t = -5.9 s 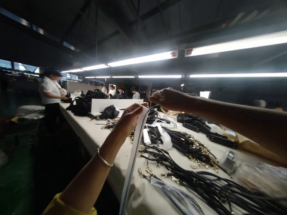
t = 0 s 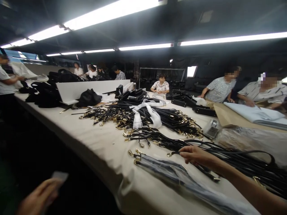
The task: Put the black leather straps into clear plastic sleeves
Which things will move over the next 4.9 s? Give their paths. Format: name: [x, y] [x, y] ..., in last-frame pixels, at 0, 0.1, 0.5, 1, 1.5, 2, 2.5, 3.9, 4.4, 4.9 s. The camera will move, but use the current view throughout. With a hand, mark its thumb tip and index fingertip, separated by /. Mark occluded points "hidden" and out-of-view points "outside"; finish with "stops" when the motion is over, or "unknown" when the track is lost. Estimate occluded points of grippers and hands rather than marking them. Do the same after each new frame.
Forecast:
black leather strap with gold clasps: [204, 167] [202, 168] [200, 171] [192, 167] [161, 167] [153, 180] [179, 171] [196, 176] [151, 193] [155, 194]
clear plastic sleeve: hidden [100, 171] [141, 174] [140, 179] [121, 202] [123, 208] [122, 214] [141, 199] [135, 198] [144, 199]
right hand: [179, 154]/[179, 155] [177, 154]/[175, 155] [151, 167]/[148, 165] [145, 167]/[146, 170] [150, 169]/[145, 174] [139, 187]/[133, 192] [143, 192]/[138, 185] [152, 205]/[154, 208] [159, 198]/[158, 200] [158, 194]/[160, 198]

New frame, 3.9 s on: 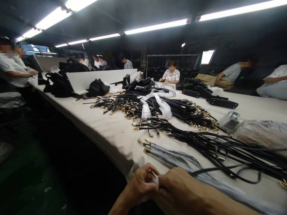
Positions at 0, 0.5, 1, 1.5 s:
black leather strap with gold clasps: [213, 169] [162, 179] [166, 182] [208, 174]
clear plastic sleeve: [152, 184] [145, 182] [155, 185] [155, 185]
left hand: [156, 191]/[157, 176] [152, 177]/[147, 180] [159, 186]/[157, 187] [163, 188]/[162, 185]
right hand: [162, 191]/[165, 193] [171, 186]/[169, 188] [170, 183]/[171, 186] [165, 178]/[173, 180]

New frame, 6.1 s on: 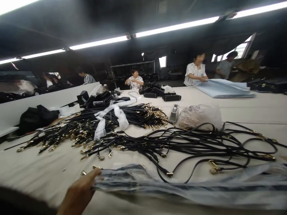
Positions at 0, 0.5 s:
black leather strap with gold clasps: [188, 190] [173, 193]
clear plastic sleeve: [191, 188] [175, 192]
left hand: [100, 183]/[108, 174] [118, 180]/[120, 183]

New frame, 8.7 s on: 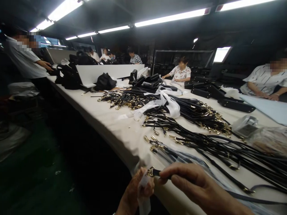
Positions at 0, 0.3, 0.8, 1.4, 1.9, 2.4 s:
black leather strap with gold clasps: [238, 196] [241, 198] [247, 190] [276, 194] outside [281, 199]
clear plastic sleeve: [144, 192] [145, 195] [165, 184] [161, 183] [135, 188] [158, 192]
left hand: [142, 167]/[148, 184] [143, 171]/[153, 186] [167, 188]/[168, 187] [166, 184]/[164, 183] [171, 187]/[174, 181] [166, 195]/[164, 187]
right hand: [170, 178]/[161, 182] [171, 188]/[163, 192] [179, 185]/[169, 178] [192, 181]/[196, 189] [176, 179]/[177, 184] [191, 192]/[193, 200]

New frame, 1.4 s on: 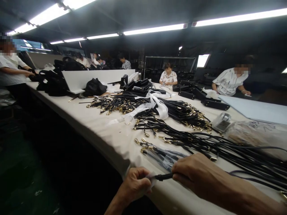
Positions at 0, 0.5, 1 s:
black leather strap with gold clasps: [233, 173] [212, 204] [237, 177]
clear plastic sleeve: [149, 182] [123, 190] [147, 191]
left hand: [153, 181]/[153, 181] [157, 183]/[159, 177] [154, 193]/[153, 186]
right hand: [175, 175]/[178, 181] [161, 175]/[162, 180] [174, 185]/[176, 192]

